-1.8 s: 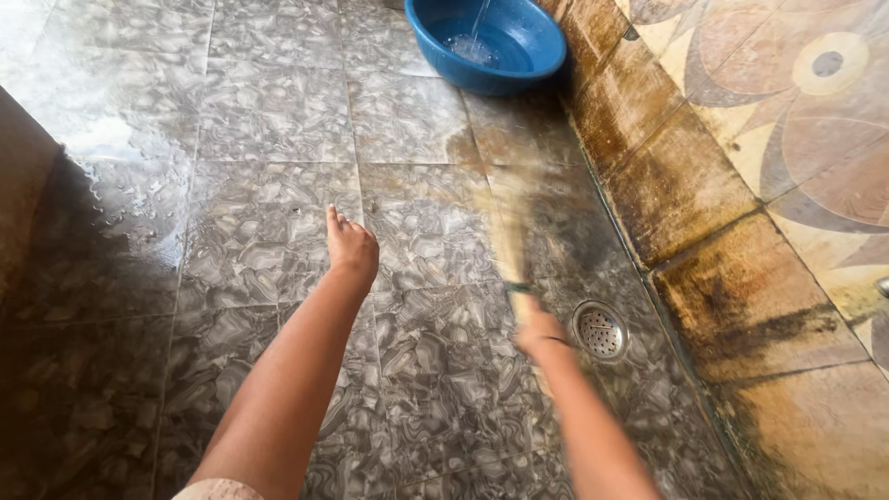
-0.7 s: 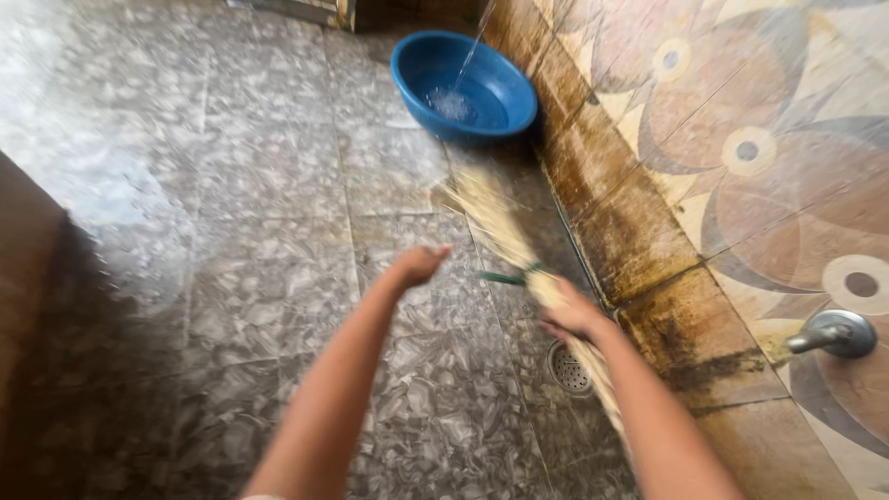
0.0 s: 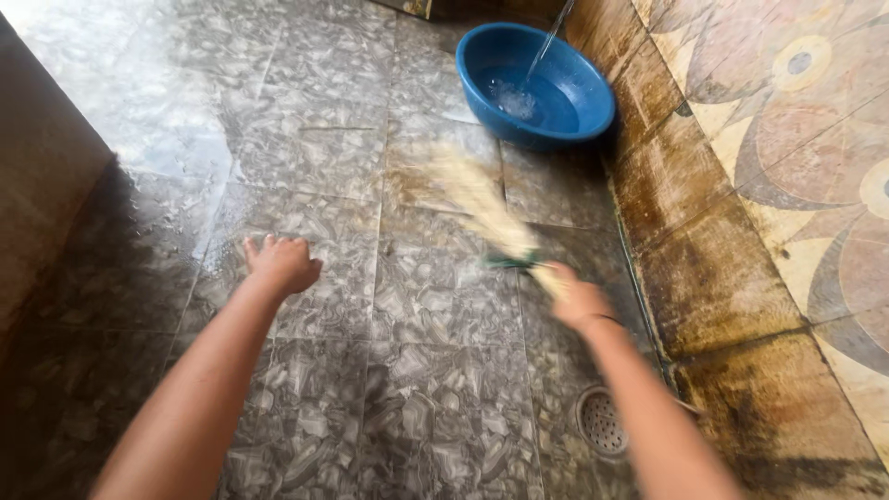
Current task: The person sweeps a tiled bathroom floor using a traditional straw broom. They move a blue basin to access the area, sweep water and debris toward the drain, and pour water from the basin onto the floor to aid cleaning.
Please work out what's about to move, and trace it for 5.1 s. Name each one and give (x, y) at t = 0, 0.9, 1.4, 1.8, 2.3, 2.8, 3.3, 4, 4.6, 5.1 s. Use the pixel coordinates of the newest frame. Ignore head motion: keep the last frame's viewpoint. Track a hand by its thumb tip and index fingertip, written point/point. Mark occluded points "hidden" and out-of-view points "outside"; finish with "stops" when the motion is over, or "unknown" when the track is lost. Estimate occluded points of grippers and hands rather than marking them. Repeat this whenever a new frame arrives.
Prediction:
straw broom with green binding: (533, 262) (560, 254) (441, 226) (507, 238) (360, 175) (320, 200) (273, 244) (332, 238) (381, 182) (469, 225)
left hand: (318, 264)/(300, 250) (311, 253)/(298, 232) (318, 245)/(305, 226) (302, 233)/(293, 216) (362, 159)/(377, 175) (320, 218)/(321, 219) (270, 262)/(264, 238) (322, 250)/(317, 231) (374, 153)/(392, 172) (308, 153)/(290, 167)
right hand: (562, 304)/(553, 264) (562, 293)/(576, 257) (457, 260)/(455, 226) (504, 270)/(524, 239) (350, 190)/(359, 180) (568, 152)/(584, 155) (522, 143)/(542, 134) (522, 171)/(538, 158) (383, 195)/(372, 211) (456, 260)/(480, 223)

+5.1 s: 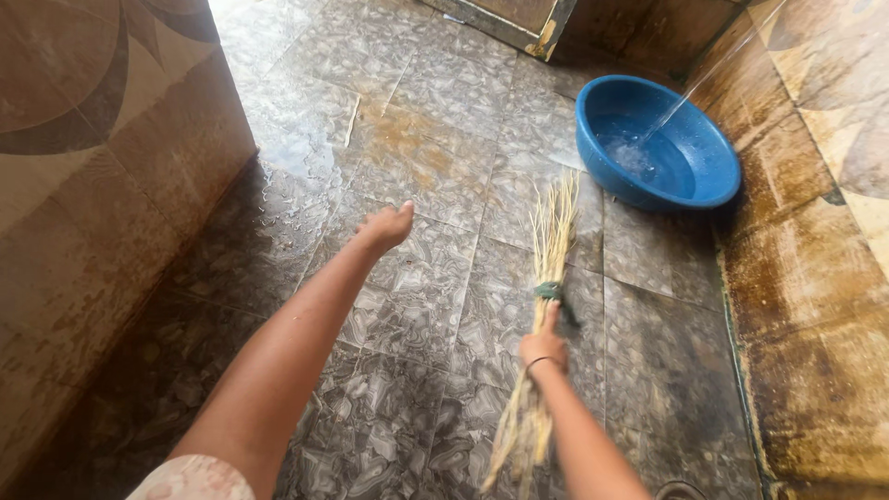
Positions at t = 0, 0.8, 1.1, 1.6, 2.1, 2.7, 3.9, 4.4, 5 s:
straw broom with green binding: (547, 303) (499, 271) (425, 197) (441, 322) (488, 181) (467, 263) (474, 210) (531, 110) (430, 182)
left hand: (409, 203)/(385, 211) (379, 220)/(356, 227) (347, 179)/(325, 175) (368, 100)/(347, 87) (325, 134)/(307, 133) (393, 143)/(377, 139) (364, 101)/(358, 84) (492, 109)/(476, 133) (432, 185)/(431, 170)
right hand: (526, 337)/(558, 303) (479, 297)/(508, 265) (418, 233)/(448, 190) (474, 354)/(469, 318) (488, 207)/(512, 202) (492, 273)/(506, 264) (492, 222)/(501, 222) (521, 135)/(524, 143) (604, 49)/(590, 74)

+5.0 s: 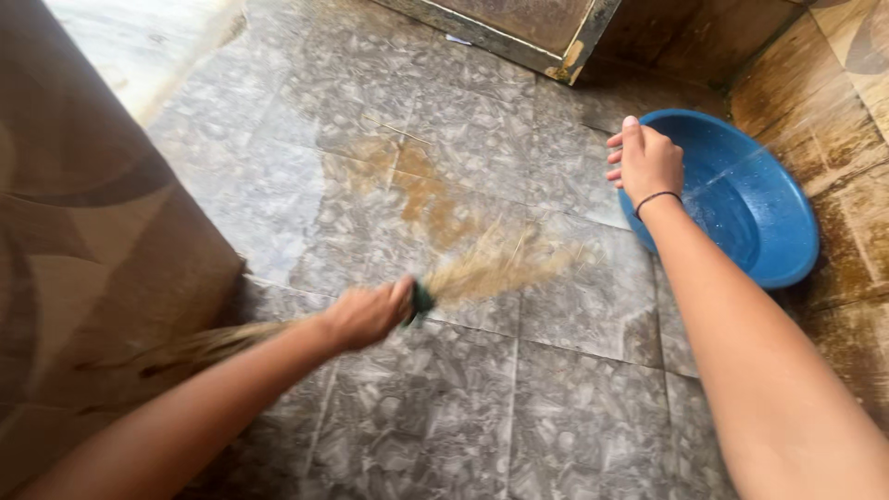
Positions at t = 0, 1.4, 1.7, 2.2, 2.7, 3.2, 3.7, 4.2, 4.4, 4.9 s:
straw broom with green binding: (408, 300) (316, 212) (444, 202) (505, 244) (410, 134) (205, 162) (220, 143) (300, 202) (347, 177) (268, 197)
left hand: (411, 307)/(408, 281) (319, 217)/(301, 198) (433, 180)/(418, 182) (301, 177)/(278, 190) (245, 126)/(226, 142) (216, 120)/(227, 143) (161, 92)/(148, 96) (152, 44)/(114, 59) (157, 57)/(117, 72) (191, 86)/(151, 95)
right hand: (631, 119)/(611, 147) (474, 236)/(486, 228) (426, 244)/(434, 225) (470, 283)/(488, 247) (411, 176)/(424, 145) (243, 206)/(253, 203) (258, 192)/(239, 144) (360, 232)/(343, 204) (385, 203)/(377, 182) (310, 221)/(306, 203)

